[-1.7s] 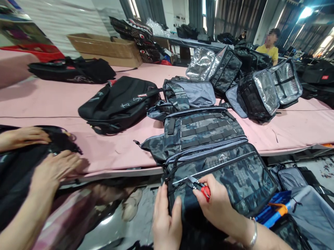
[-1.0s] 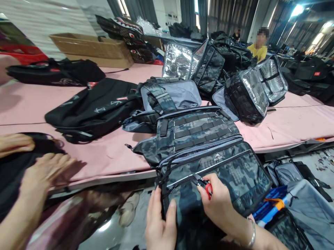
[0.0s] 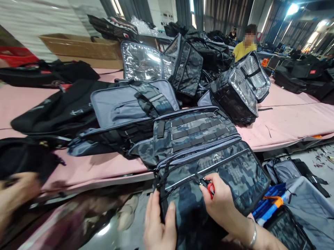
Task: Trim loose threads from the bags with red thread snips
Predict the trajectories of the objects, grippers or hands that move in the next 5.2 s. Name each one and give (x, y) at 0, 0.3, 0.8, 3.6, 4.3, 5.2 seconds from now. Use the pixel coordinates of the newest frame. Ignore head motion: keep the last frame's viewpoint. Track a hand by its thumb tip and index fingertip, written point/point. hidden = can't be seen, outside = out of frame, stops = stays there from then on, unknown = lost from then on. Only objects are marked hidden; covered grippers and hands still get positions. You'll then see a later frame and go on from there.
red thread snips: (208, 185) (209, 186) (206, 187) (233, 171) (222, 167) (219, 168)
left hand: (170, 202)/(156, 193) (170, 202)/(156, 191) (170, 203)/(156, 192) (173, 187)/(172, 168) (209, 158)/(200, 164) (206, 157)/(202, 164)
right hand: (205, 186)/(205, 183) (206, 186)/(206, 184) (203, 186)/(203, 184) (230, 168)/(224, 168) (215, 168)/(215, 174) (210, 170)/(210, 174)

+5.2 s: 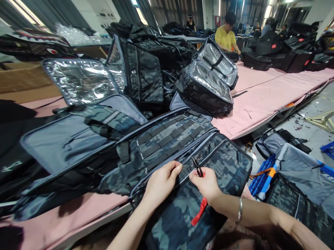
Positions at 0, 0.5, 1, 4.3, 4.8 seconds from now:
camouflage bag with webbing straps: (178, 170) (180, 170) (182, 168) (175, 151) (156, 163)
red thread snips: (199, 169) hidden hidden (230, 92) (245, 90)
left hand: (181, 165)/(181, 172) (181, 169)/(182, 166) (190, 178)/(191, 181) unknown

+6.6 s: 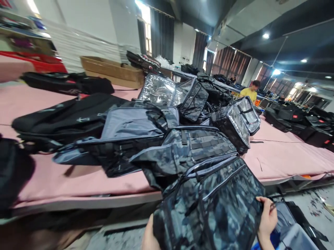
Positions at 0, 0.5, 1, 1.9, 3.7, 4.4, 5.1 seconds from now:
camouflage bag with webbing straps: (204, 184) (214, 188) (221, 193) (212, 186) (216, 186) (214, 186) (215, 182)
red thread snips: (272, 207) (268, 163) (275, 193) (259, 192) (198, 215) (198, 211) (223, 202)
right hand: (267, 202)/(261, 199) (263, 160)/(258, 163) (270, 190)/(270, 189) (253, 190)/(252, 184) (185, 217)/(187, 223) (198, 214)/(194, 207) (218, 202)/(215, 200)

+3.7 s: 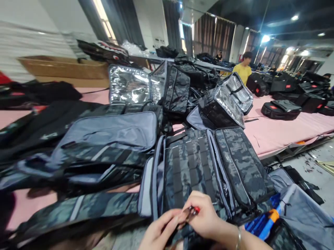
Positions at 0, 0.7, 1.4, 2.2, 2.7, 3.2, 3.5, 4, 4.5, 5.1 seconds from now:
camouflage bag with webbing straps: (209, 177) (208, 178) (208, 173) (213, 172) stops
red thread snips: (193, 211) (194, 206) (218, 191) (216, 222) (217, 220) (221, 219) (219, 218) (216, 217) (215, 217) (212, 216)
left hand: (183, 217)/(186, 218) (170, 213)/(170, 220) (169, 219)/(169, 223) (197, 224)/(193, 228) (200, 217)/(195, 228) (175, 215)/(177, 225) (181, 220)/(179, 214) (190, 222)/(190, 225) (187, 226)/(187, 225) (193, 222)/(189, 226)
right hand: (179, 216)/(182, 222) (194, 209)/(188, 203) (213, 192)/(210, 190) (218, 227)/(215, 220) (217, 227)/(216, 220) (218, 224)/(217, 218) (217, 225)/(216, 216) (215, 222)/(213, 215) (215, 222)/(213, 216) (213, 220)/(210, 215)

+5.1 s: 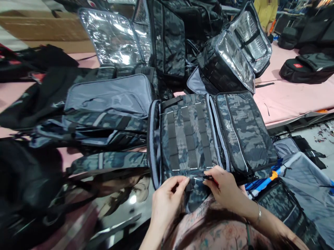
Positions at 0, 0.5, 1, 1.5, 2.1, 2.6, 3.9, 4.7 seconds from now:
camouflage bag with webbing straps: (211, 139) (211, 139) (212, 141) (212, 141) (212, 141) (209, 142) (202, 142) (195, 130)
red thread snips: (206, 178) (203, 181) (202, 179) (199, 183) (195, 182) (203, 162) (175, 115) (182, 107)
left hand: (188, 181)/(186, 183) (178, 187)/(179, 191) (177, 184)/(181, 181) (181, 190)/(182, 191) (179, 191)/(182, 193) unknown
right hand: (208, 181)/(204, 177) (206, 183)/(203, 181) (203, 183)/(202, 181) (201, 187)/(201, 185) (197, 189)/(196, 190) (205, 166)/(204, 165) (175, 115)/(175, 113) (178, 104)/(177, 104)

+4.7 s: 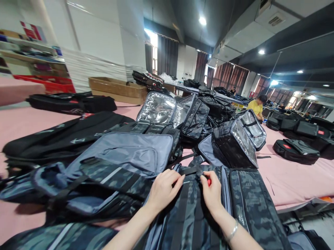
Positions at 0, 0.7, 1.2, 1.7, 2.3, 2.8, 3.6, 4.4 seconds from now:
camouflage bag with webbing straps: (217, 212) (218, 203) (219, 203) (220, 205) (222, 212) (223, 215) stops
red thread snips: (207, 180) (208, 172) (210, 173) (211, 174) (207, 193) (215, 184) (217, 186) (212, 185)
left hand: (182, 177)/(182, 180) (196, 166)/(198, 168) (198, 166)/(199, 168) (197, 182)/(198, 185) (188, 195)/(192, 194) (184, 196)/(189, 196) (201, 176)/(202, 177) (203, 181)/(203, 181)
right hand: (204, 176)/(203, 176) (211, 174)/(208, 175) (211, 172)/(209, 173) (211, 173)/(208, 171) (196, 195)/(195, 193) (205, 185)/(206, 193) (214, 180)/(209, 183) (210, 184)/(209, 186)

